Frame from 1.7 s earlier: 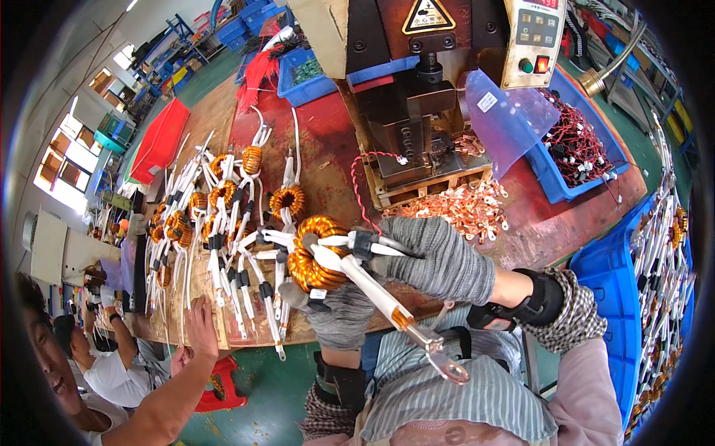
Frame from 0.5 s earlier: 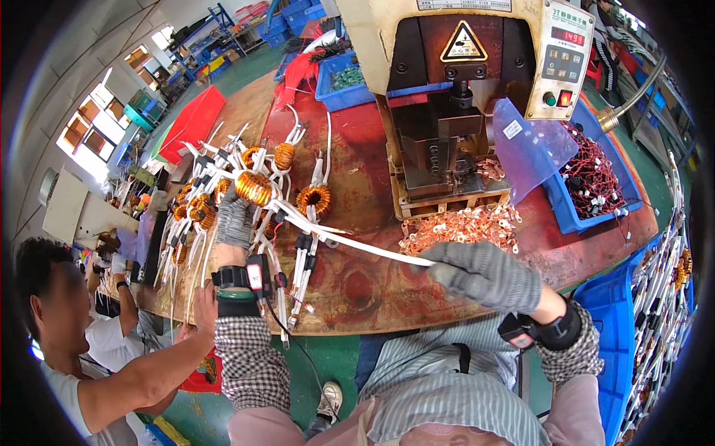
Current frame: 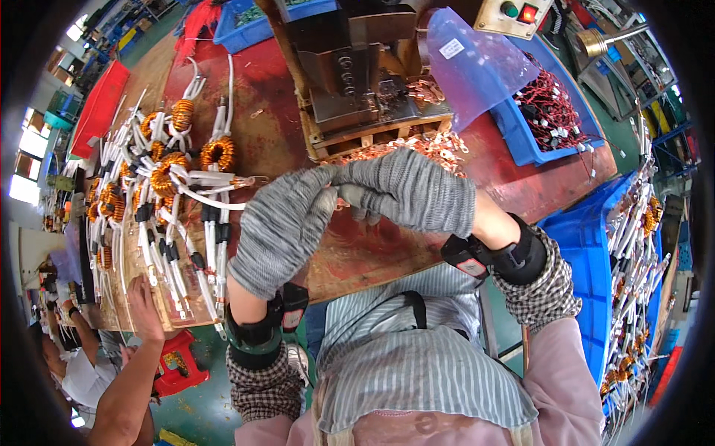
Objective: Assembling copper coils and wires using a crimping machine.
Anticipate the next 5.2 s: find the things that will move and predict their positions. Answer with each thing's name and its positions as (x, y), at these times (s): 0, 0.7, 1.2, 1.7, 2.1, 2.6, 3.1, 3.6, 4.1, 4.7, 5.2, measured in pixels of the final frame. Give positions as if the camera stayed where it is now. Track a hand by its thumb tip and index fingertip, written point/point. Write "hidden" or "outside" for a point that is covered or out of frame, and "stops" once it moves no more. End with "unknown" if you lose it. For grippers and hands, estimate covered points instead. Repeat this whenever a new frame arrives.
copper toroidal coil with white leads: (170, 175) (177, 173) (181, 173) (181, 175) (183, 174) (181, 174) (182, 172) (181, 174) (183, 170) (198, 160) (197, 162)
copper ring terminal: hidden hidden (410, 157) (362, 164) (366, 168) (360, 162) (360, 166) (357, 168) (375, 124) (375, 103) (372, 99)
left hand: (325, 196)/(328, 177) (364, 170)/(366, 150) (333, 177)/(334, 154) (328, 183)/(333, 166) (333, 188)/(344, 166) (317, 190)/(322, 169) (317, 188)/(322, 166) (317, 192)/(322, 169) (306, 156)/(316, 136) (309, 130)/(318, 110) (301, 125)/(308, 107)
right hand: (344, 200)/(334, 191) (377, 201)/(378, 187) (403, 175)/(391, 152) (379, 163)/(364, 157) (386, 170)/(368, 163) (385, 163)/(373, 156) (378, 166)/(362, 159) (375, 166)/(361, 159) (389, 123)/(385, 114) (391, 92)/(383, 88) (385, 89)/(383, 88)

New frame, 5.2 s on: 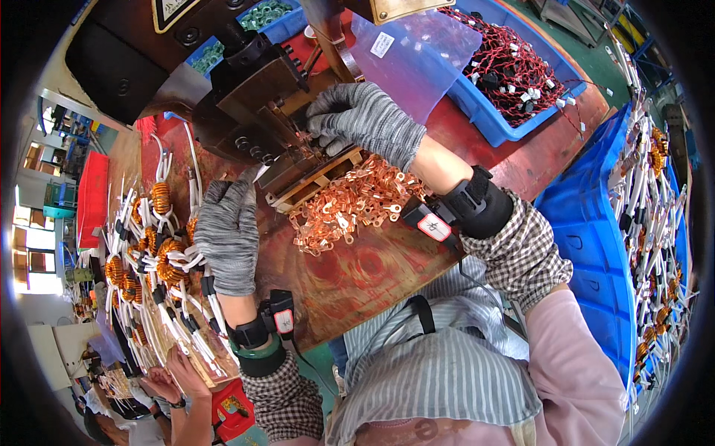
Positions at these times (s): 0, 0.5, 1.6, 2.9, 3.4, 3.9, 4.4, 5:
copper toroidal coil with white leads: (171, 261) (177, 253) (155, 268) hidden hidden hidden hidden hidden
copper toroidal coil with white leads: (193, 229) (193, 229) (193, 229) (193, 229) (193, 229) (211, 219) (177, 247) (171, 277)
left hand: (247, 191)/(248, 171) (258, 185)/(261, 164) (191, 271)/(180, 237) (155, 279)/(114, 265) (213, 303)/(192, 276) (223, 265)/(206, 256) (216, 292)/(212, 287) (233, 327)/(203, 321)
right hand: (313, 124)/(313, 121) (354, 100)/(356, 104) (327, 231)/(344, 244) unknown

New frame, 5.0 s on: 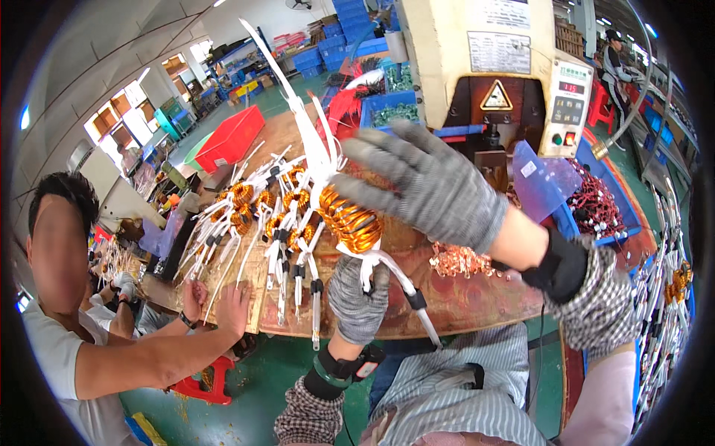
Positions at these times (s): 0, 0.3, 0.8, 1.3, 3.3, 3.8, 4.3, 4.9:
copper toroidal coil with white leads: (351, 219) (393, 272) (414, 181) (385, 257) (400, 221) (389, 224) (390, 226) (382, 222)
left hand: (385, 272)/(365, 255) (380, 284)/(369, 258) (445, 330)/(440, 300) (368, 275)/(389, 258) (355, 244)/(376, 222) (358, 256)/(374, 228) (375, 244)/(401, 225) (370, 252)/(393, 219)
right hand: (386, 201)/(352, 174) (393, 228)/(383, 212) (435, 226)/(437, 179) (433, 294)/(425, 265) unknown

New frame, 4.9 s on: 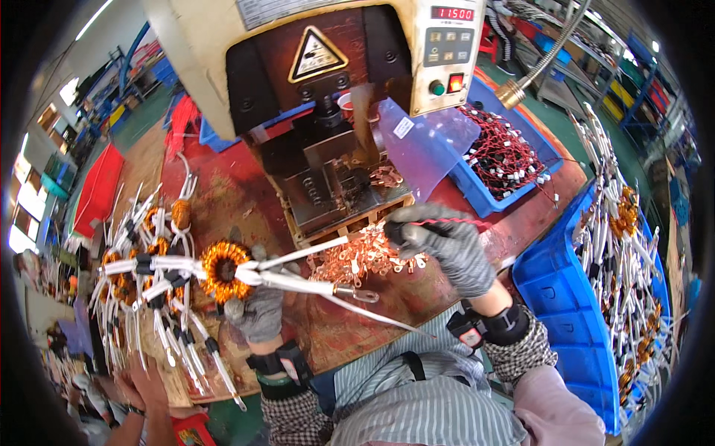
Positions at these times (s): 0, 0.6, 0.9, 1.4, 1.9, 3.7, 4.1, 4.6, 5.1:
copper toroidal coil with white leads: (227, 271) (233, 266) (234, 269) (264, 272) (248, 315) (230, 261) (232, 250) stops
black ring sensor with twisted red wire: (394, 232) (378, 232) (361, 236) (330, 290) (299, 342) (270, 253) (271, 241) (269, 237) (267, 235)
copper ring terminal: hidden hidden hidden hidden hidden (350, 230) (345, 215) (337, 208) (332, 195)
left hand: (229, 309)/(246, 253) (235, 302)/(252, 250) (242, 306)/(255, 249) (273, 303)/(274, 261) (223, 319)/(229, 307) (222, 292)/(246, 254) (219, 278)/(238, 239) (217, 279)/(231, 242) (211, 272)/(222, 240)
right hand: (412, 231)/(399, 216) (396, 233)/(384, 215) (383, 253)/(375, 222) (328, 274)/(321, 256) (278, 264)/(309, 244) (367, 229)/(356, 222) (362, 210)/(352, 204) (355, 198)/(348, 192) (348, 187)/(344, 184)

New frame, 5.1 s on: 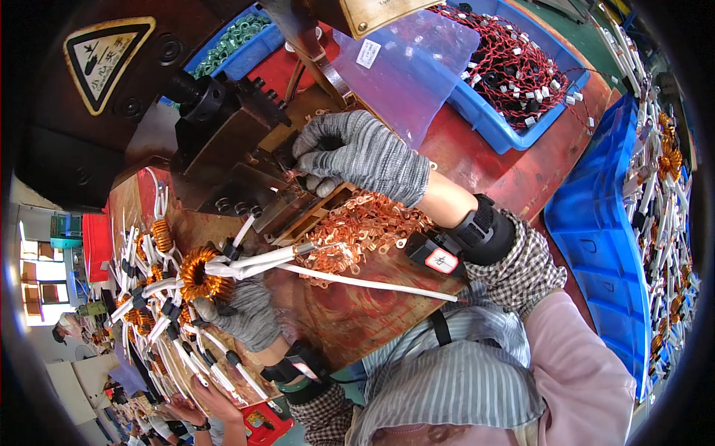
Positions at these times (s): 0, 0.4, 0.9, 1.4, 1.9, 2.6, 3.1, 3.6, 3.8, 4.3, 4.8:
copper toroidal coil with white leads: (206, 275) (207, 277) (207, 278) (201, 296) (173, 326) (183, 313) stops
black ring sensor with twisted red wire: (231, 250) (231, 251) (232, 250) (244, 263) (205, 289) (206, 276) stops
copper ring terminal: (293, 173) (292, 174) (291, 174) (290, 189) (288, 205) (234, 230) stops
left hand: (194, 308)/(196, 264) (195, 306)/(196, 264) (194, 307)/(198, 263) (211, 329)/(213, 271) (177, 337)/(176, 303) (313, 304)/(306, 280) (326, 272)/(326, 250) (332, 257)/(333, 230) (327, 250)/(325, 225) (308, 264)/(305, 237) (308, 257)/(309, 239)
right hand: (303, 163)/(299, 158) (305, 164)/(303, 158) (326, 123)/(326, 119) (324, 222)/(331, 214) (399, 338)/(390, 333) (363, 303)/(352, 285) (363, 217)/(356, 202) (369, 214)/(358, 202) (368, 219)/(359, 207) (369, 222)/(365, 209) (348, 231)/(336, 224)

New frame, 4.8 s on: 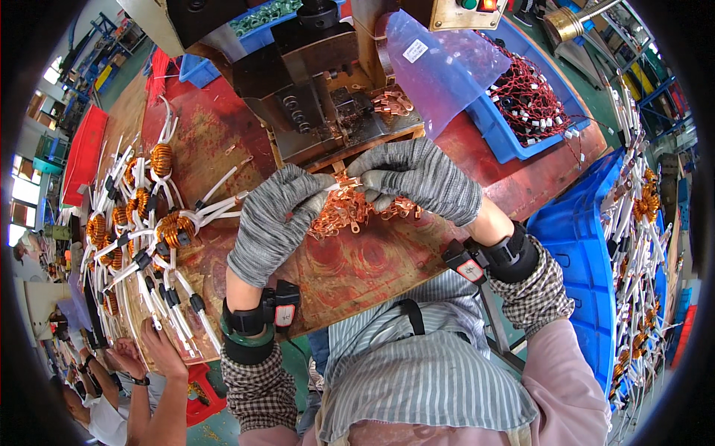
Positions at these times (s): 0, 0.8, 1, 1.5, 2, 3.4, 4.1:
copper toroidal coil with white leads: (174, 230) (172, 230) (172, 227) (176, 224) (180, 223) (163, 240) (157, 254)
black ring sensor with twisted red wire: (200, 205) (200, 205) (200, 205) (200, 205) (200, 205) (200, 205) (197, 229)
copper ring terminal: (245, 163) (245, 163) (245, 163) (245, 163) (245, 163) (245, 163) (262, 183)
copper ring terminal: (351, 182) (337, 152) (340, 141) (330, 129) (330, 120) hidden hidden
left hand: (319, 200)/(325, 183) (276, 177)/(285, 155) (275, 175)/(282, 153) (274, 165)/(278, 144) (267, 163)/(266, 146) (186, 248)/(176, 244) (180, 252)/(178, 239)
right hand: (368, 180)/(356, 174) (354, 151)/(343, 145) (357, 136)/(345, 131) (346, 123)/(342, 116) (343, 115)/(338, 109) (363, 203)/(370, 202) (424, 283)/(425, 265)

